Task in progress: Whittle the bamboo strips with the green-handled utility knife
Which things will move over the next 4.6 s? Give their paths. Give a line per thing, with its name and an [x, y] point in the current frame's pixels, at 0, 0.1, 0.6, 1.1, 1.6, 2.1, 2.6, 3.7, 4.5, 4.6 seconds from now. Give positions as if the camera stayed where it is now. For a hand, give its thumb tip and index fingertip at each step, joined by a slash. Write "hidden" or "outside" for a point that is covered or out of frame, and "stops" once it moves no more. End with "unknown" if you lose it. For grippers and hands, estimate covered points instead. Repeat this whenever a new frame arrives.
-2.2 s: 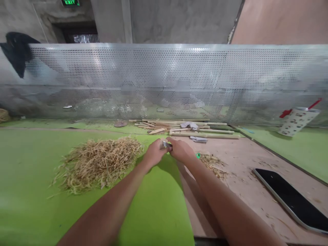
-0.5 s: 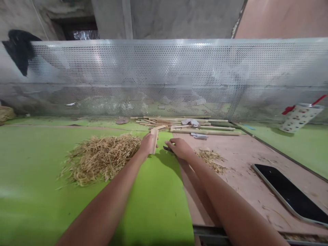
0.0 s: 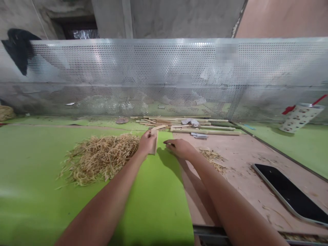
green-handled utility knife: [171, 145] [171, 141] [173, 138] [175, 141] [177, 160] [181, 174] [179, 178] [175, 175] [175, 169] [176, 169]
short flat bamboo strip: [153, 141] [154, 142] [160, 144] [158, 138] [163, 147] [165, 159] [163, 159] [164, 164] stops
left hand: [156, 135]/[157, 134] [157, 134]/[158, 134] [163, 142]/[164, 136] [160, 135]/[158, 132] [169, 138]/[168, 139] [173, 145]/[179, 142] [170, 145]/[174, 142] [176, 153]/[172, 154] [175, 150]/[171, 152] [176, 150]/[171, 152]
right hand: [168, 146]/[165, 144] [169, 141]/[167, 142] [170, 137]/[169, 136] [172, 143]/[172, 142] [177, 164]/[176, 163] [183, 179]/[180, 176] [185, 184]/[177, 179] [179, 180]/[180, 180] [178, 172]/[180, 173] [178, 172]/[180, 174]

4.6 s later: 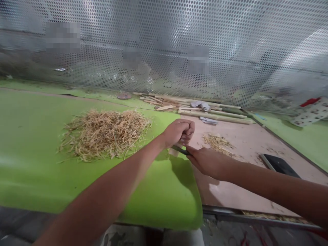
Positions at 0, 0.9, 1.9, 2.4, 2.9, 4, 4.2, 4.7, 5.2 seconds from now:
green-handled utility knife: [183, 152] [184, 159] [181, 155] [184, 155] [183, 157] [181, 151] [180, 151] [178, 154] [198, 136]
short flat bamboo strip: [176, 147] [177, 147] [179, 147] [176, 149] [176, 149] [177, 148] [176, 149] [177, 145] [172, 128]
left hand: [191, 132]/[186, 134] [192, 135]/[187, 137] [193, 136]/[188, 138] [194, 135]/[188, 137] [194, 135]/[187, 137] [193, 134]/[187, 136] [194, 133]/[187, 135] [190, 130]/[184, 132] [168, 103]/[166, 103]
right hand: [187, 155]/[187, 156] [189, 163]/[190, 165] [187, 162]/[183, 160] [191, 161]/[189, 158] [188, 161]/[184, 158] [185, 156]/[185, 160] [185, 156]/[184, 159] [184, 159]/[185, 163] [183, 130]/[187, 138]

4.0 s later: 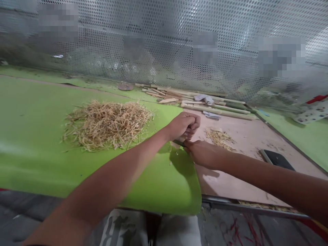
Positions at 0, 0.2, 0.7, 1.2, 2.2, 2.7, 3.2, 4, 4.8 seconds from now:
green-handled utility knife: [181, 144] [180, 144] [179, 147] [200, 130] [205, 123] [207, 119] [207, 118] [187, 118] [191, 121]
short flat bamboo strip: [179, 141] [178, 141] [179, 138] [175, 121] [200, 103] [189, 100] [185, 104] [178, 111] [174, 107]
left hand: [196, 127]/[190, 129] [197, 126]/[190, 128] [192, 123]/[187, 125] [172, 95]/[170, 95] [163, 139]/[164, 133] [191, 107]/[187, 105] unknown
right hand: [185, 149]/[186, 153] [185, 149]/[185, 151] [185, 152]/[185, 156] [186, 123]/[189, 131] [196, 109]/[201, 118] [206, 106]/[202, 106] [202, 108]/[198, 119] [185, 123]/[182, 111] unknown

